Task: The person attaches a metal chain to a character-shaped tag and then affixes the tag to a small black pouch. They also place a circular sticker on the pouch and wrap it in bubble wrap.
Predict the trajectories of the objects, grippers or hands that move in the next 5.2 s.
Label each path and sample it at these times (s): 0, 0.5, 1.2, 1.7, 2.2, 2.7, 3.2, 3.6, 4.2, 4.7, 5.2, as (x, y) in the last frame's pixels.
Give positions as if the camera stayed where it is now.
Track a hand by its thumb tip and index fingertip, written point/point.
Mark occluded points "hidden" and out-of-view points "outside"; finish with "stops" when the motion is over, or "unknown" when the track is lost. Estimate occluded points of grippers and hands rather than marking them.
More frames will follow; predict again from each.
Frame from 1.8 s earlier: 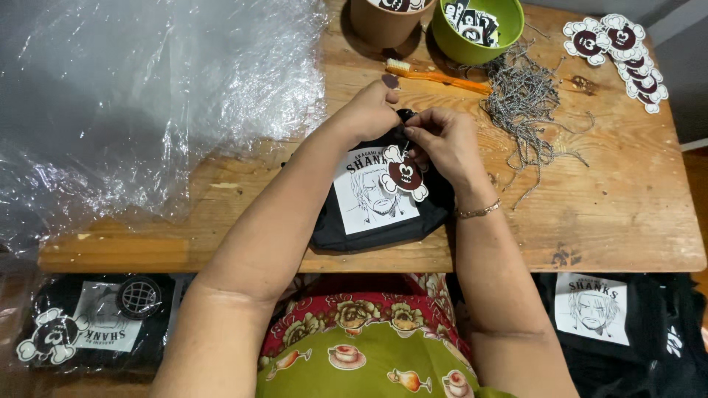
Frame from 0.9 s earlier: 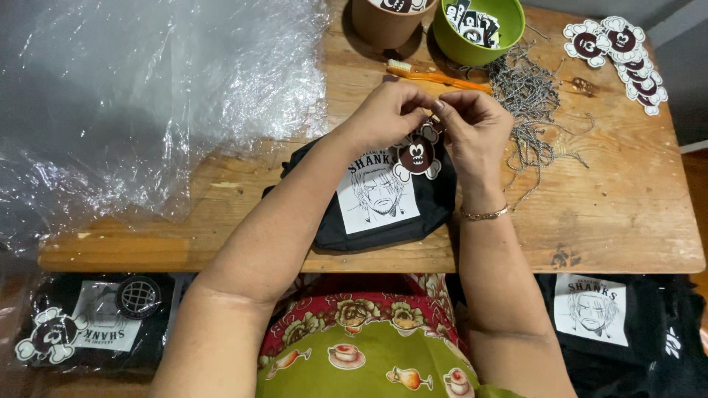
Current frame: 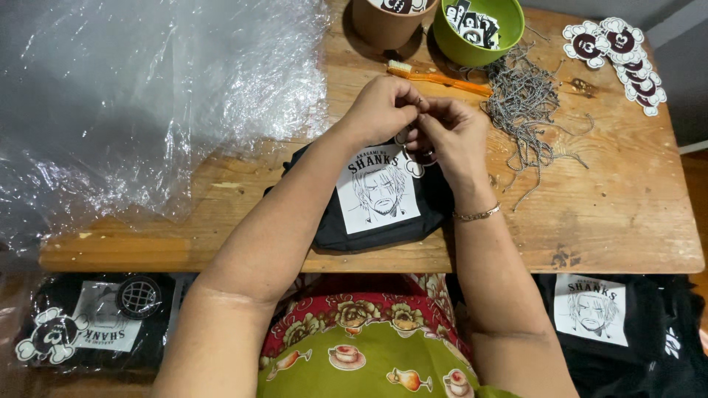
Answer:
left hand: (417, 119)/(427, 116) (409, 108)/(419, 94) (417, 107)/(417, 114) (419, 118)/(418, 119) (419, 131)/(418, 132) (409, 118)/(419, 120) (417, 120)/(415, 112) (406, 114)/(410, 100) (423, 121)/(415, 96) (420, 126)/(417, 124) (414, 141)/(421, 123)
right hand: (417, 117)/(418, 106) (414, 117)/(410, 118) (416, 113)/(416, 123) (418, 124)/(423, 120) (421, 122)/(427, 115) (419, 125)/(416, 115) (414, 134)/(417, 122) (409, 136)/(417, 129) (413, 133)/(415, 128) (425, 121)/(421, 121) (419, 132)/(423, 124)

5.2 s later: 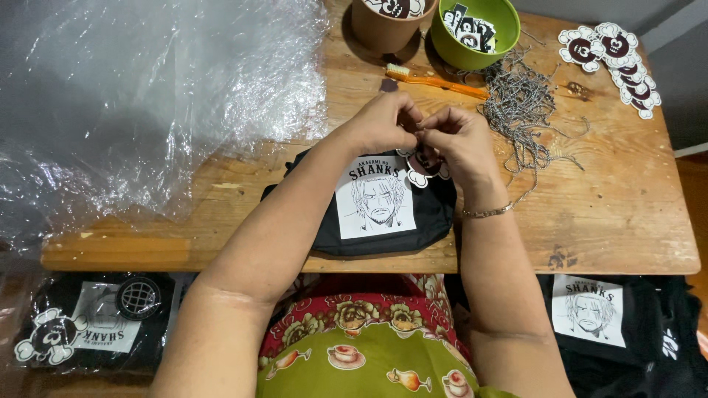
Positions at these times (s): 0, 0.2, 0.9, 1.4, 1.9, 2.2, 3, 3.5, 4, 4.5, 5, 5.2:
black pouch with Shanks print: (371, 195) (371, 195) (371, 195) (371, 195) (371, 195) (372, 200) (372, 175) (381, 174) (380, 174) (387, 176) stops
skull-and-crossbones tag with chain: (424, 159) (424, 162) (426, 159) (426, 161) (433, 162) (440, 174) (441, 161) (449, 162) (475, 168) stops
left hand: (413, 143)/(419, 125) (410, 145)/(422, 126) (416, 122)/(415, 127) (413, 126)/(411, 130) (418, 152)/(416, 153) (415, 203)/(416, 153) (419, 204)/(392, 143) (421, 207)/(403, 145) (417, 159)/(402, 122) (421, 161)/(415, 124) stops
right hand: (417, 133)/(421, 126) (417, 133)/(419, 124) (422, 123)/(424, 117) (420, 145)/(420, 136) (438, 142)/(435, 129) (434, 167)/(437, 150) (434, 164)/(442, 124) (443, 148)/(448, 119) (424, 113)/(415, 103) (423, 128)/(413, 132) (412, 137)/(413, 137) (414, 132)/(412, 136)

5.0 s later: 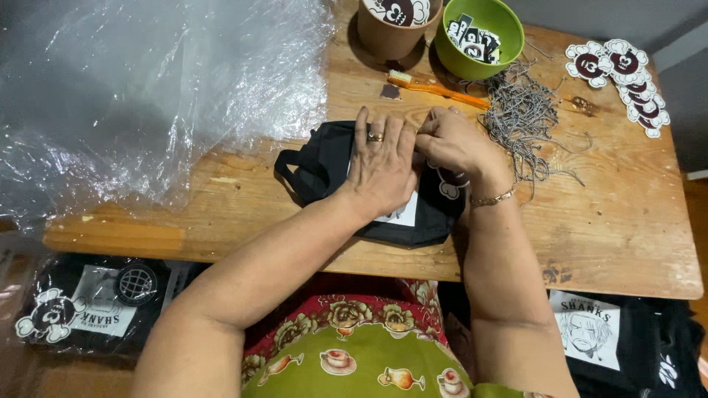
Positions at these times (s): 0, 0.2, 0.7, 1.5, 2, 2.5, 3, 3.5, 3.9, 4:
black pouch with Shanks print: (379, 181) (379, 180) (382, 183) (384, 184) (394, 185) (397, 184) (400, 181) (421, 168) (409, 175) (408, 177)
left hand: (411, 171)/(412, 128) (411, 169)/(409, 132) (429, 184)/(414, 115) (435, 184)/(426, 117) (416, 168)/(385, 112) (388, 137)/(364, 110) (390, 111)/(379, 97) (386, 101)/(381, 120) (412, 143)/(393, 136) (402, 149)/(387, 135)
right hand: (410, 142)/(412, 143) (412, 137)/(411, 141) (395, 140)/(403, 145) (412, 161)/(403, 161) (414, 157)/(419, 162) (405, 155)/(411, 154) (404, 143)/(400, 134) (429, 113)/(432, 119) (405, 125)/(408, 130) (390, 141)/(397, 132)

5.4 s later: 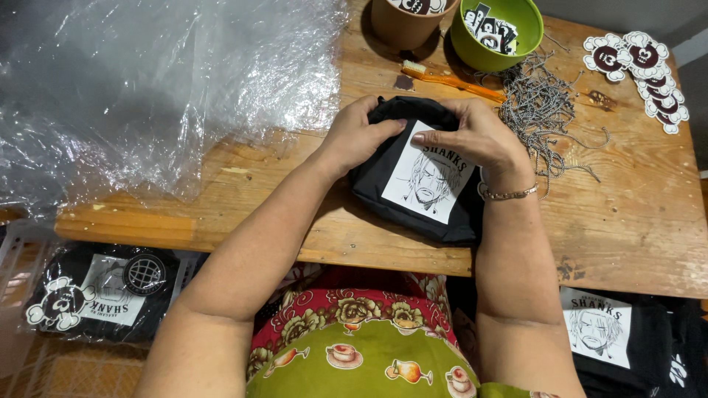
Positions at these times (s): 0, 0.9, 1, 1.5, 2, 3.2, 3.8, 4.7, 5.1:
black pouch with Shanks print: (420, 169) (404, 171) (401, 172) (404, 171) (405, 168) (402, 160) stops
skull-and-crossbones tag with chain: (488, 170) (488, 170) (488, 170) (488, 170) (488, 170) (457, 153) (452, 153) (460, 147) (460, 147)
left hand: (406, 123)/(394, 122) (434, 159)/(433, 112) (437, 171)/(425, 110) (432, 176)/(421, 127) (417, 168)/(416, 121) (419, 154)/(417, 118) (445, 158)/(419, 113) (422, 158)/(413, 115) (418, 161)/(418, 119)
right hand: (398, 141)/(412, 135) (404, 126)/(409, 119) (402, 123)/(407, 117) (434, 122)/(449, 93) (406, 154)/(419, 118) (477, 143)/(475, 133) (471, 147)/(479, 130) (436, 164)/(430, 145) (421, 164)/(420, 136)

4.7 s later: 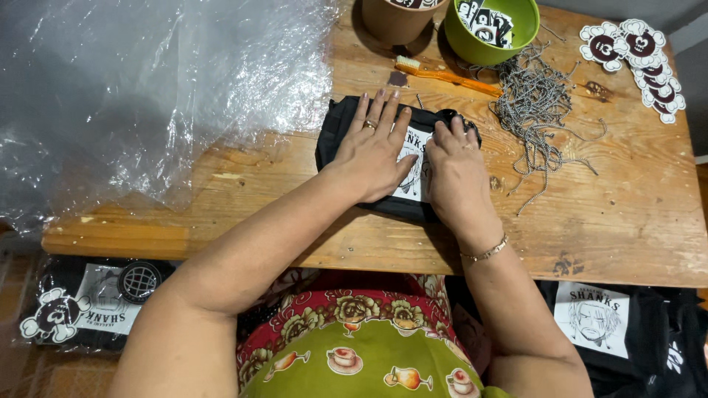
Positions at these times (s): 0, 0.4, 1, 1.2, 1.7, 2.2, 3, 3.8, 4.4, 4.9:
left hand: (418, 157)/(408, 112) (414, 160)/(413, 117) (404, 158)/(407, 114) (406, 156)/(407, 111) (406, 159)/(406, 114) (418, 154)/(414, 119) (404, 164)/(413, 115) (415, 172)/(411, 121) (411, 168)/(403, 120) (414, 164)/(407, 114)
right hand: (432, 162)/(426, 142) (417, 162)/(415, 134) (410, 163)/(410, 136) (409, 163)/(411, 136) (408, 164)/(411, 137) (411, 169)/(412, 136) (392, 173)/(403, 142) (431, 128)/(429, 115) (465, 97)/(481, 132) (412, 111)/(414, 112)

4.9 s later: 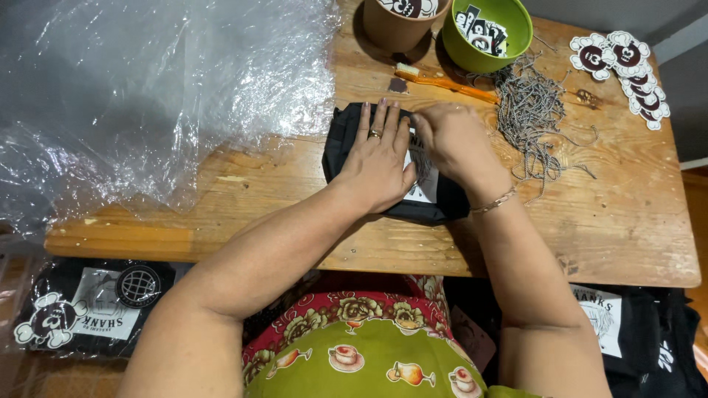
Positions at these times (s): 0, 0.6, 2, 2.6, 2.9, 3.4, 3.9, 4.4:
small sticker with round black logo: hidden hidden (470, 78) (415, 140) (405, 158) (396, 167) (387, 183) (387, 174)
left hand: (415, 168)/(408, 120) (421, 163)/(418, 118) (423, 159)/(417, 114) (411, 133)/(415, 126) (401, 142)/(407, 121) (385, 144)/(385, 125) (385, 172)/(383, 130) (377, 182)/(379, 135)
right hand: (413, 117)/(414, 118) (499, 39)/(487, 39) (483, 76)/(481, 69) (424, 137)/(423, 126) (414, 149)/(414, 145) (401, 167)/(397, 158) (391, 175)/(397, 170) (389, 166)/(395, 159)

